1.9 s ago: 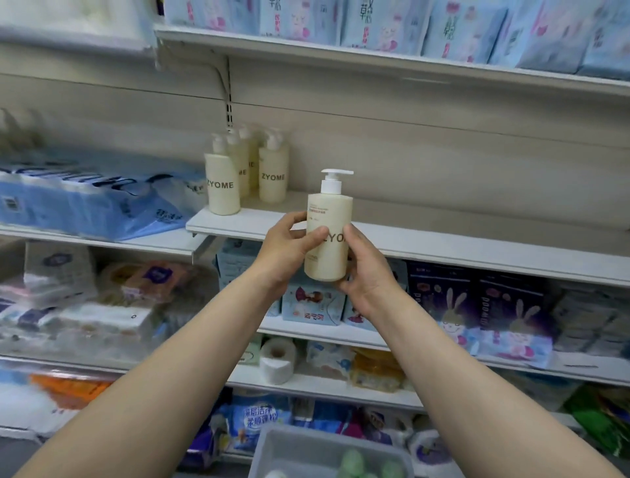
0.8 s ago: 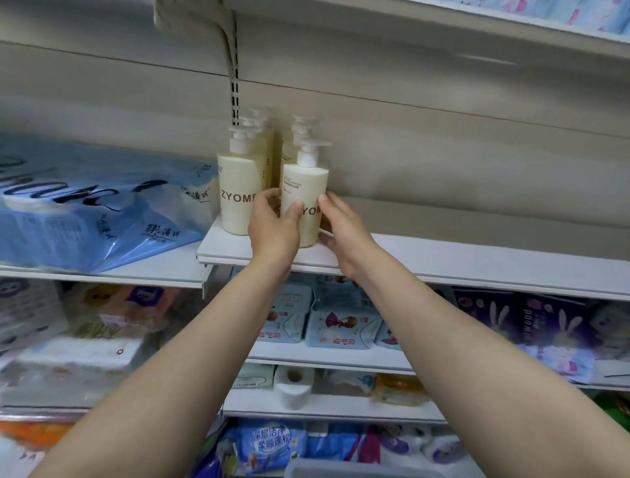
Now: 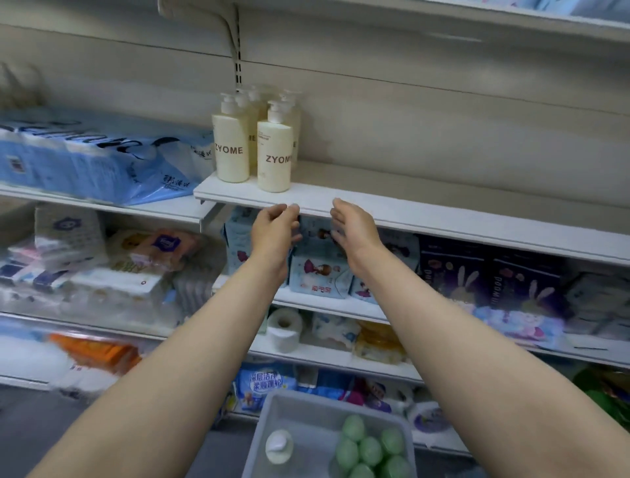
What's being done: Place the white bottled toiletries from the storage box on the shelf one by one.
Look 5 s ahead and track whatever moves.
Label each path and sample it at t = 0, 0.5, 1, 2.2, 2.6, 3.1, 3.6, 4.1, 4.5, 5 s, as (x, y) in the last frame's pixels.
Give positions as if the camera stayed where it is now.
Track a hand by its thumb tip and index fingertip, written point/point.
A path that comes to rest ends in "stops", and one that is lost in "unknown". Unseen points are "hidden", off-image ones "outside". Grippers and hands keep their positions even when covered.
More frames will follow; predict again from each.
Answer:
white ZYOME pump bottle: (280, 446) (280, 446) (280, 446) (280, 446) (279, 449) (311, 437) (365, 384) (397, 312) (393, 239) (368, 179)
left hand: (294, 206)/(288, 208) (329, 327)/(322, 327) (313, 423)/(304, 420) (293, 454)/(280, 432) (288, 450)/(280, 438) (307, 404)/(303, 399) (371, 332)/(359, 341) (398, 296)/(384, 283) (399, 238)/(375, 204) (372, 184)/(355, 166)
right hand: (333, 204)/(327, 207) (370, 317)/(363, 318) (369, 410)/(368, 413) (353, 436)/(350, 433) (345, 439)/(349, 430) (344, 423)/(344, 419) (377, 382)/(367, 374) (414, 317)/(400, 312) (410, 239)/(396, 236) (383, 178)/(376, 167)

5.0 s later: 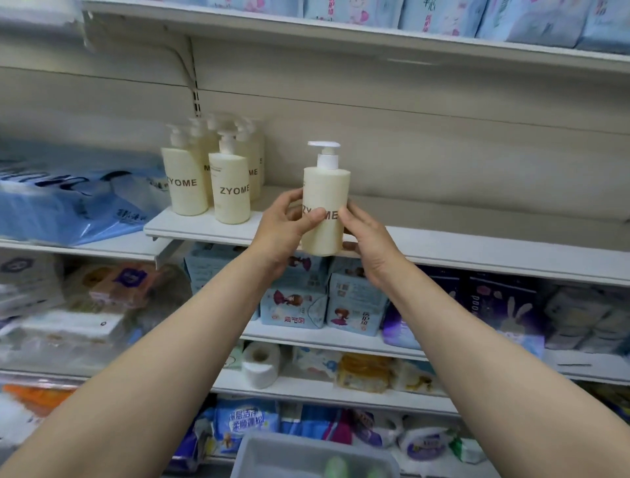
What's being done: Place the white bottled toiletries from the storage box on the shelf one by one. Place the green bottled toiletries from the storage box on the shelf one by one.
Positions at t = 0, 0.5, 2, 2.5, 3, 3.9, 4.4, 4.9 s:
white ZYOME pump bottle: (324, 208) (306, 193) hidden hidden (282, 160) stops
left hand: (325, 214)/(310, 194) (304, 191)/(291, 179) unknown
right hand: (336, 207)/(332, 195) (313, 193)/(315, 183) unknown

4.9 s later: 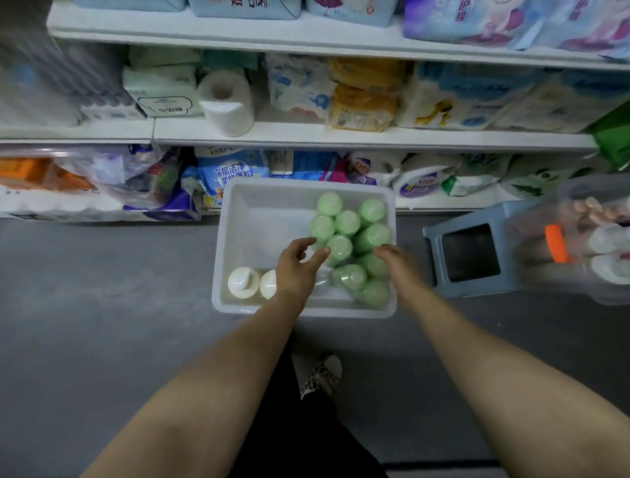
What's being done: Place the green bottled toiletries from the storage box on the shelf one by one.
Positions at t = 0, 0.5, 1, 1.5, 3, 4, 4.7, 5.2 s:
green toiletry bottle: (338, 249) (338, 249) (338, 250) (333, 249) hidden outside outside outside
left hand: (328, 249)/(317, 242) (358, 251)/(345, 234) (347, 253)/(344, 233) (346, 239)/(336, 228) unknown
right hand: (374, 250)/(375, 249) (383, 243)/(390, 243) (377, 245)/(373, 243) (378, 239)/(381, 239) unknown

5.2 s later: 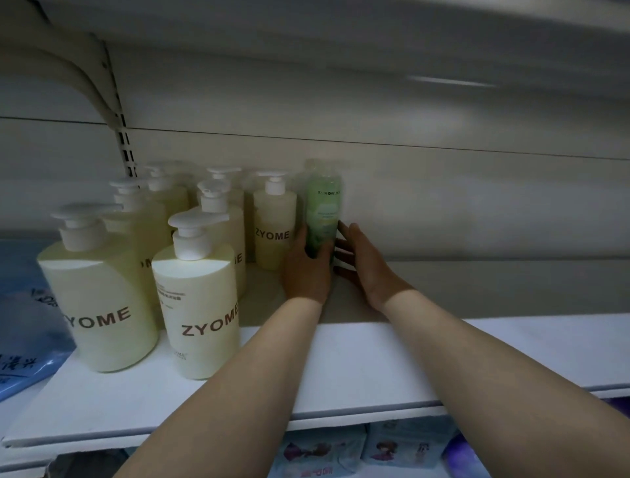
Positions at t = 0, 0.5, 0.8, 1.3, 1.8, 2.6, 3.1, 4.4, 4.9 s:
left hand: (329, 238)/(306, 217) (338, 232)/(316, 238) (392, 270)/(372, 277) (571, 457)/(525, 438) outside outside outside outside outside
right hand: (349, 225)/(331, 222) (363, 234)/(359, 238) (430, 268)/(419, 268) (625, 432)/(613, 426) outside outside outside outside outside

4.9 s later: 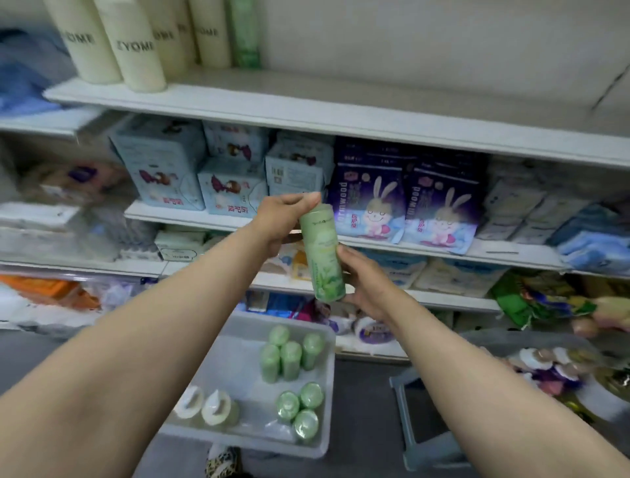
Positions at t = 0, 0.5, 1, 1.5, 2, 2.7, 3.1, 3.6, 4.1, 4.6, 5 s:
green toiletry bottle: (323, 252) (317, 119) (261, 49) (237, 51) (238, 37) (242, 29) stops
left hand: (322, 195)/(322, 201) (304, 103)/(301, 110) (248, 57)/(241, 48) (222, 57)/(220, 40) (226, 43)/(225, 38) (231, 38)/(229, 41) (215, 39)/(223, 59) (242, 74)/(241, 83) (286, 182)/(286, 189) (303, 317)/(301, 315) (311, 374)/(312, 365)
right hand: (334, 249)/(324, 247) (324, 123)/(321, 115) (265, 52)/(266, 39) (242, 55)/(248, 41) (258, 39)/(240, 43) (254, 35)/(247, 44) (252, 42)/(253, 54) (285, 73)/(285, 84) (321, 180)/(319, 185) (333, 306)/(331, 310) (330, 355)/(324, 360)

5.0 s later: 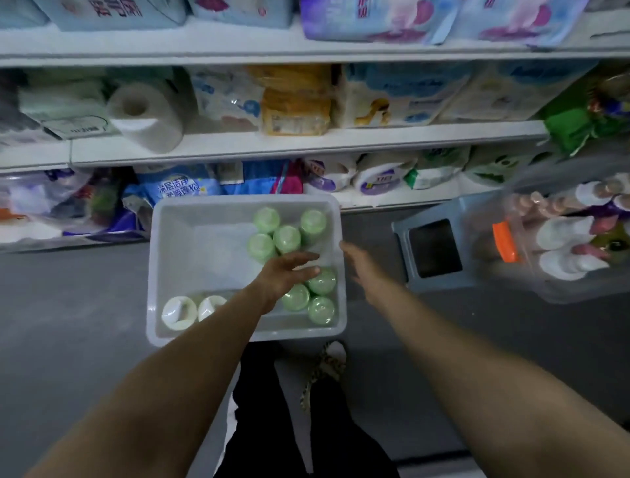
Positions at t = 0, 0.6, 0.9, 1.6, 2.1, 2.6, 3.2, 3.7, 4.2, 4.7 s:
green toiletry bottle: (322, 281) (322, 281) (321, 281) (320, 261) (325, 191) outside hidden hidden hidden hidden
left hand: (320, 271)/(319, 257) (327, 291)/(330, 272) (327, 293)/(332, 273) (327, 239)/(324, 229) (319, 116)/(324, 119) unknown
right hand: (340, 243)/(333, 252) (333, 253)/(324, 261) (333, 255)/(322, 263) (341, 252)/(333, 259) (353, 172)/(330, 183) outside unknown

